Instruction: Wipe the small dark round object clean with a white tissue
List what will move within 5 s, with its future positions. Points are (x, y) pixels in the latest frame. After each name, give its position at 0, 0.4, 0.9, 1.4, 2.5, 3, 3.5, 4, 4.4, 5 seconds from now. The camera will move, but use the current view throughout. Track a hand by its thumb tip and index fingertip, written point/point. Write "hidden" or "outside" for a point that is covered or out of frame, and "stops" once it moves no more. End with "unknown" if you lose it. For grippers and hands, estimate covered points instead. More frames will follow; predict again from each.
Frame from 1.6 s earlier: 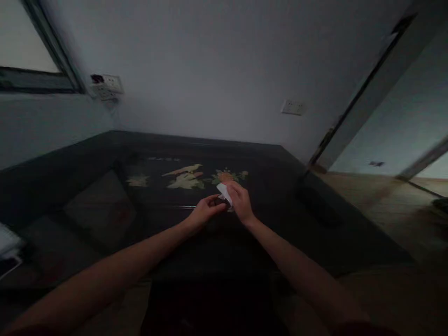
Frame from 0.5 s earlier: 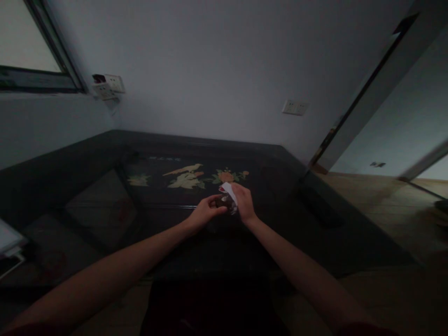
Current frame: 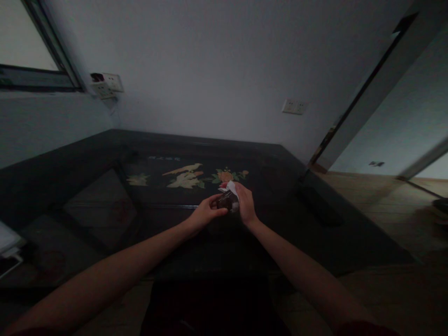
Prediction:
white tissue: (232, 190) (221, 195) (232, 190) (223, 195) (233, 191) (220, 194) (233, 192) (220, 195) (235, 192) (220, 194)
right hand: (235, 184)/(224, 186) (223, 192)/(216, 192) (235, 181)/(224, 188) (226, 190)/(219, 192) (233, 180)/(222, 188) (226, 191)/(216, 188) (233, 180)/(222, 187) (225, 191)/(215, 189) (232, 182)/(222, 187) (225, 190)/(215, 188)

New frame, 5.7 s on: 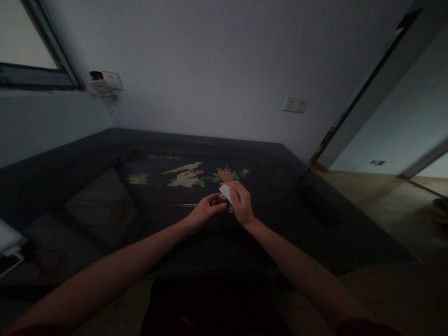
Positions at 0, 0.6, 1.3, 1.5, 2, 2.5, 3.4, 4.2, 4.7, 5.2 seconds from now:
small dark round glass container: (222, 200) (227, 198) (218, 200) (225, 199) (226, 191) (223, 191) (213, 195) (208, 196) stops
white tissue: (225, 192) (234, 192) (221, 195) (231, 191) (235, 200) (238, 192) (223, 198) (210, 196) (219, 198) (210, 203)
left hand: (227, 205)/(228, 197) (229, 208)/(228, 195) (228, 205)/(227, 197) (229, 208)/(227, 195) (223, 195)/(225, 189) (215, 187)/(218, 187) (206, 185)/(217, 186) (203, 184)/(215, 185) (199, 185)/(210, 184) (204, 186)/(218, 187)
right hand: (232, 186)/(221, 185) (233, 180)/(222, 186) (226, 189)/(216, 189) (232, 181)/(222, 187) (234, 181)/(233, 182) (239, 178)/(236, 178) (222, 195)/(217, 185) (206, 217)/(199, 190) (229, 204)/(208, 192) (217, 208)/(196, 197)

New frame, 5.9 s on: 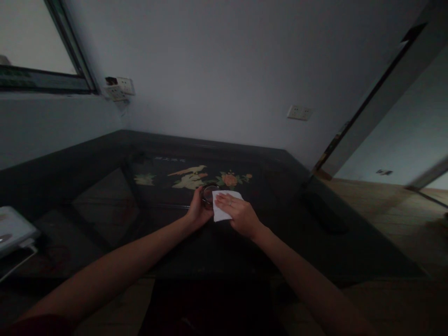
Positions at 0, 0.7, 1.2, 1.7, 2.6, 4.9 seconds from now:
white tissue: (225, 204) (220, 198) (221, 198) (216, 200) (221, 201) (218, 201)
left hand: (205, 189)/(214, 189) (209, 189)/(220, 188) (211, 189)/(222, 187) (212, 190)/(221, 188) (203, 188)/(213, 187) (213, 192)/(225, 191)
right hand: (230, 212)/(213, 202) (228, 206)/(210, 190) (230, 206)/(212, 187) (224, 208)/(204, 192) (231, 210)/(213, 194) (225, 206)/(207, 194)

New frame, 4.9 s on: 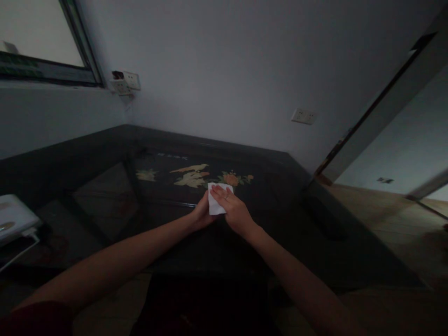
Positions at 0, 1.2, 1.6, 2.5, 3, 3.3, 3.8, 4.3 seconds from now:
left hand: (214, 190)/(226, 190) (215, 189)/(225, 193) (208, 187)/(217, 187) (210, 188)/(220, 189) (213, 189)/(224, 189) (209, 188)/(219, 190) (211, 188)/(223, 186) (212, 188)/(224, 190)
right hand: (225, 205)/(208, 192) (223, 210)/(205, 201) (230, 207)/(212, 200) (233, 204)/(215, 195) (226, 206)/(207, 194) (235, 208)/(217, 198) (231, 202)/(215, 188) (224, 207)/(207, 192)

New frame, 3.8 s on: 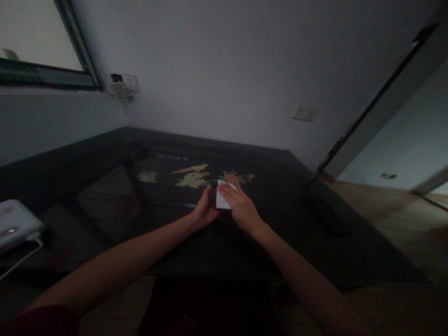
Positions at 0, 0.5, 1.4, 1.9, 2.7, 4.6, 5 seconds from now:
white tissue: (225, 195) (221, 198) (225, 199) (220, 203) (223, 197) (219, 208) (217, 201)
right hand: (234, 202)/(217, 188) (226, 207)/(209, 192) (236, 206)/(217, 193) (231, 211)/(209, 195) (232, 205)/(216, 190) (225, 214)/(206, 205) (227, 208)/(210, 193)

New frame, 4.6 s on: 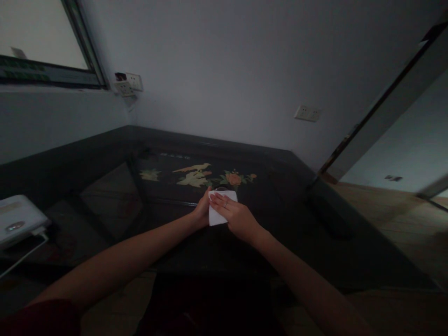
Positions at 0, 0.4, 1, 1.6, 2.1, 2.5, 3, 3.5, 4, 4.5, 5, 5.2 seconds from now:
small dark round glass container: hidden hidden (222, 195) (214, 193) (218, 192) (211, 187) (211, 186) (217, 195) (213, 192) (219, 196) hidden hidden
white tissue: (221, 207) (219, 200) (220, 207) (221, 205) (218, 204) (223, 196) (220, 199) (226, 194) (226, 196) (227, 196) (219, 202) (217, 204)
right hand: (226, 213)/(207, 203) (228, 207)/(211, 192) (223, 212)/(209, 201) (224, 209)/(208, 197) (219, 208)/(204, 195) (232, 202)/(215, 186) (228, 206)/(212, 188) (235, 202)/(221, 181) (234, 206)/(221, 183) (235, 205)/(220, 183) (226, 210)/(205, 194) (225, 213)/(202, 199)

